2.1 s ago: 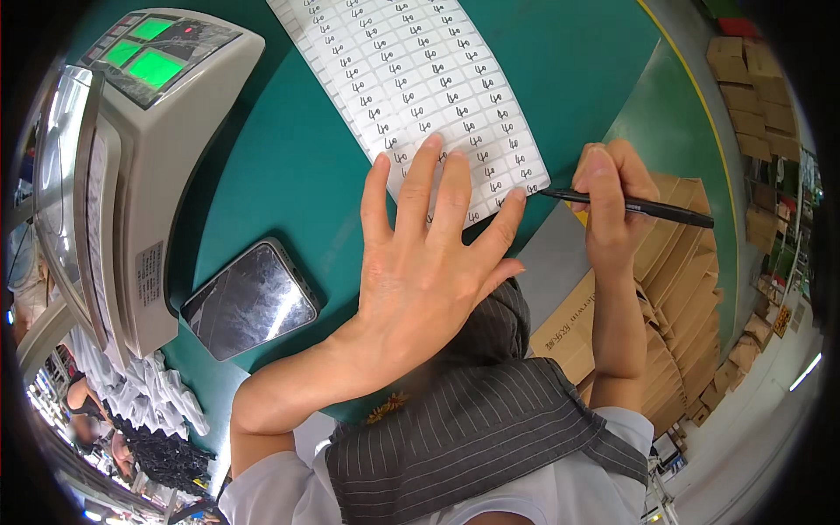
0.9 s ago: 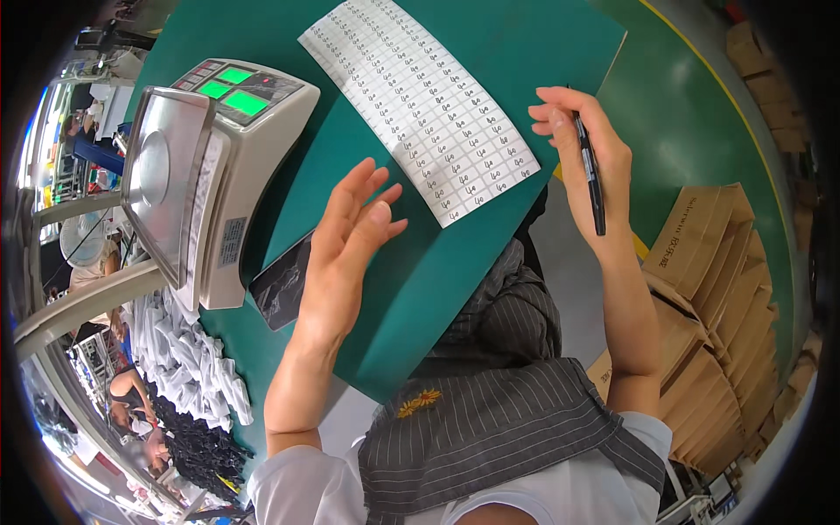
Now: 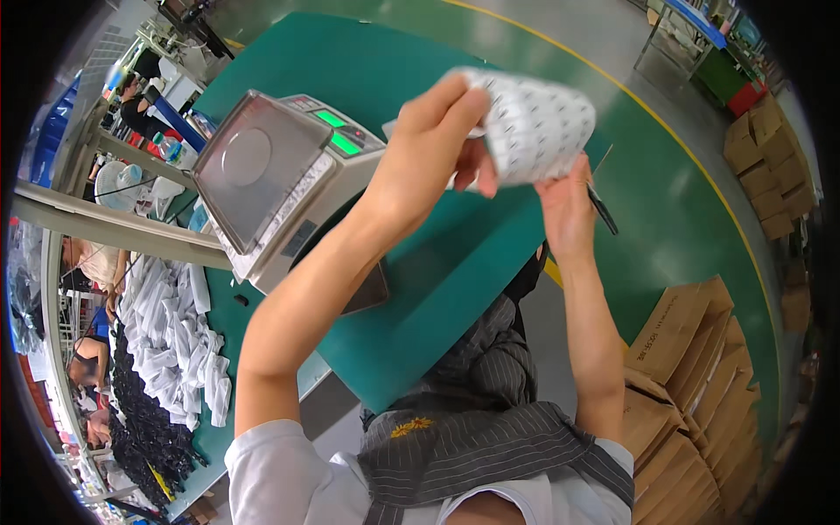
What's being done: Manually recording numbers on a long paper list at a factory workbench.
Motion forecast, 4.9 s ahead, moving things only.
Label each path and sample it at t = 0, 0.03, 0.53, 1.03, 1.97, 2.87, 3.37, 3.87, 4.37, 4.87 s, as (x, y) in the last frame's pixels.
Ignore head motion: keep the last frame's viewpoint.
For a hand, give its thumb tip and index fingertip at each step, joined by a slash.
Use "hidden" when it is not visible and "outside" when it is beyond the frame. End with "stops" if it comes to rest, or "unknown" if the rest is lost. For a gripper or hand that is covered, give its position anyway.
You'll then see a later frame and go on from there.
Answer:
long white label sheet: (532, 127) (543, 110) (479, 66) (489, 174) (451, 189) stops
black marker pen: (596, 203) (593, 195) (603, 232) (594, 279) (496, 194) (494, 213) stops
left hand: (480, 95)/(490, 121) (493, 72)/(501, 99) outside (460, 176)/(457, 145) (476, 297)/(491, 265) (459, 286)/(471, 256) (458, 289)/(469, 260) (469, 296)/(469, 259) stops
right hand: (589, 155)/(557, 130) (586, 149)/(552, 124) (582, 188)/(575, 169) (575, 251)/(570, 238) (470, 182)/(456, 159) (468, 200)/(470, 212) (459, 204)/(469, 215) (458, 205)/(471, 217) (458, 205)/(469, 216) (462, 200)/(472, 213)

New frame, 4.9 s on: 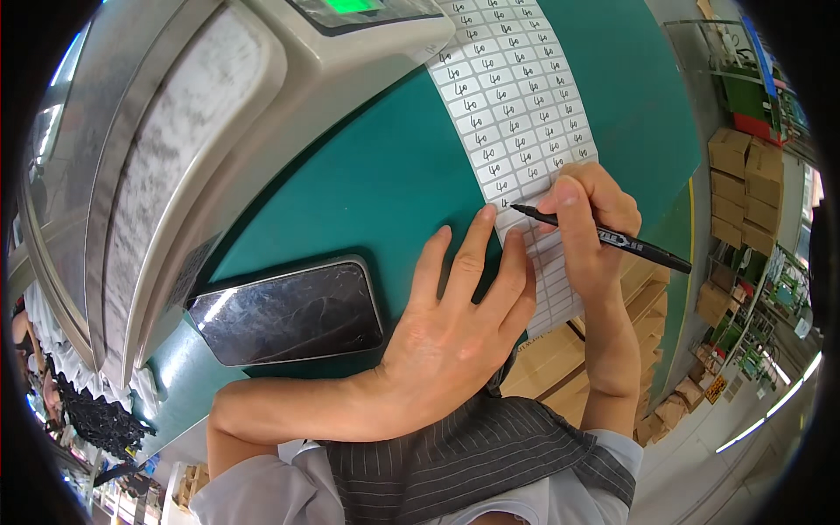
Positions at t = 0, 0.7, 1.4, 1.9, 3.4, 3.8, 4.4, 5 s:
black marker pen: (604, 235) (622, 223) (623, 221) (623, 221) (601, 246) (601, 246) (626, 236) (623, 235)
right hand: (549, 178)/(551, 202) (570, 168)/(579, 191) (574, 158)/(583, 191) (575, 155)/(585, 192) (543, 189)/(559, 216) (547, 187)/(560, 214) (586, 180)/(586, 203) (581, 175)/(585, 201)

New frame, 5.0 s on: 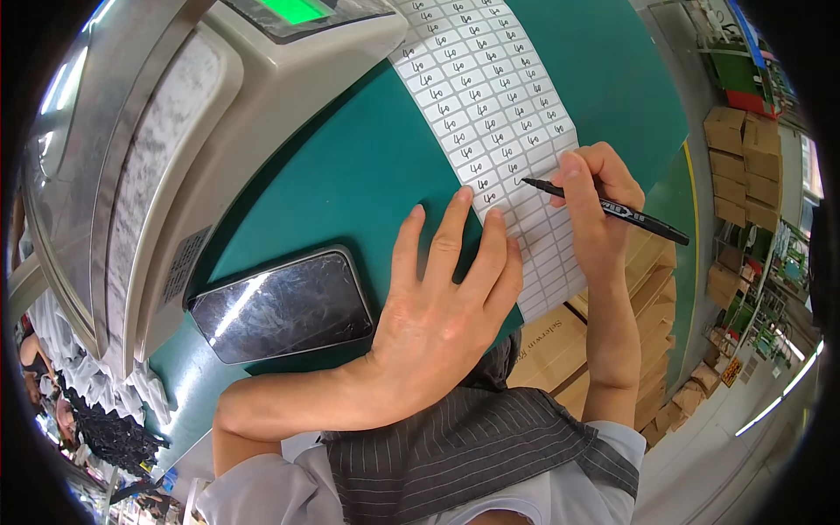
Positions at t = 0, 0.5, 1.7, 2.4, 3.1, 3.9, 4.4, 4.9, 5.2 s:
black marker pen: (609, 207) (608, 207) (593, 240) (583, 239) (589, 234) (606, 218) (613, 220) (633, 214) (594, 250)
left hand: (483, 301)/(502, 250) (483, 299)/(502, 250) (488, 312)/(511, 274) stops
right hand: (558, 151)/(566, 178) (561, 150)/(567, 179) (541, 184)/(545, 206) (529, 184)/(540, 207) (538, 179)/(546, 207) (564, 162)/(565, 190) (569, 160)/(569, 191) (612, 159)/(598, 188) (559, 196)/(556, 224)

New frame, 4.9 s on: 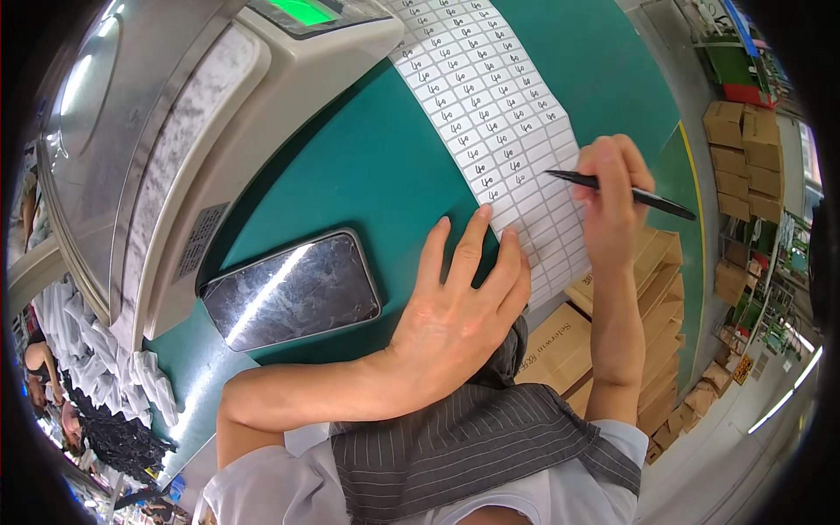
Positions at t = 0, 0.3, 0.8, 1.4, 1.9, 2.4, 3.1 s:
black marker pen: (625, 192) (589, 228) (580, 230) (587, 226) (612, 210) (608, 212) (615, 207)
right hand: (600, 141)/(590, 170) (552, 177)/(552, 206) (522, 183)/(536, 206) (532, 176)/(543, 202) (571, 162)/(568, 181) (562, 159)/(565, 186) (575, 158)/(573, 182)

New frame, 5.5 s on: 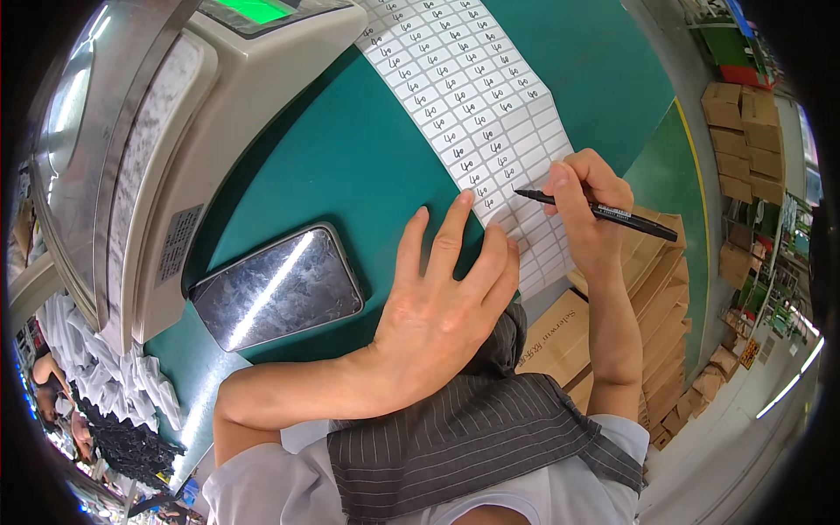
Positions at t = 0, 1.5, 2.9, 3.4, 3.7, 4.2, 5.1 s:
black marker pen: (600, 211) (587, 240) (607, 225) (606, 222) (610, 221) (641, 241) (586, 249)
right hand: (549, 160)/(557, 187) (532, 190)/(544, 215) (568, 173)/(565, 195) (561, 170)/(564, 196) (564, 169)/(565, 196) (610, 183)/(599, 207) (535, 201)/(549, 225)

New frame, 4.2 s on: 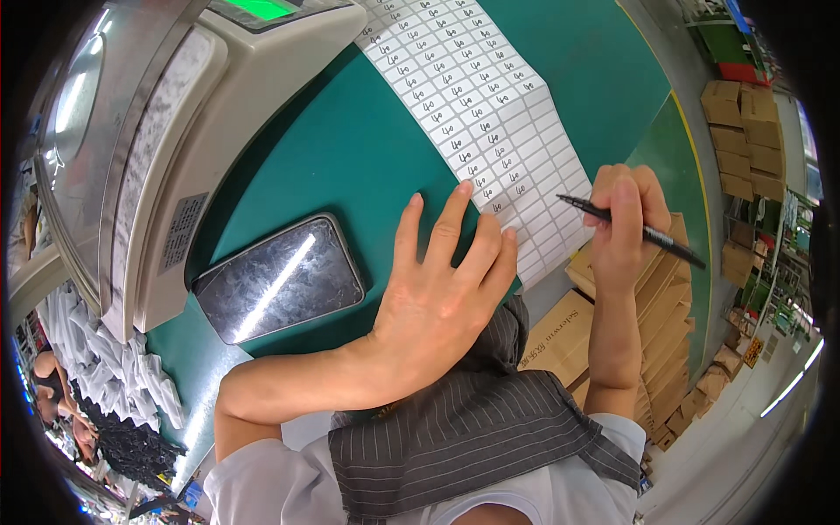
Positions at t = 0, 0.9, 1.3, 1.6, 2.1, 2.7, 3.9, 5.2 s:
black marker pen: (635, 228) (581, 239) (584, 240) (590, 235) (579, 238) (604, 222) (605, 222) (588, 253)
right hand: (601, 172)/(592, 196) (529, 193)/(544, 216) (530, 191)/(544, 215) (539, 188)/(549, 214) (527, 193)/(540, 217) (567, 173)/(563, 195) (562, 173)/(562, 198) (539, 207)/(550, 230)

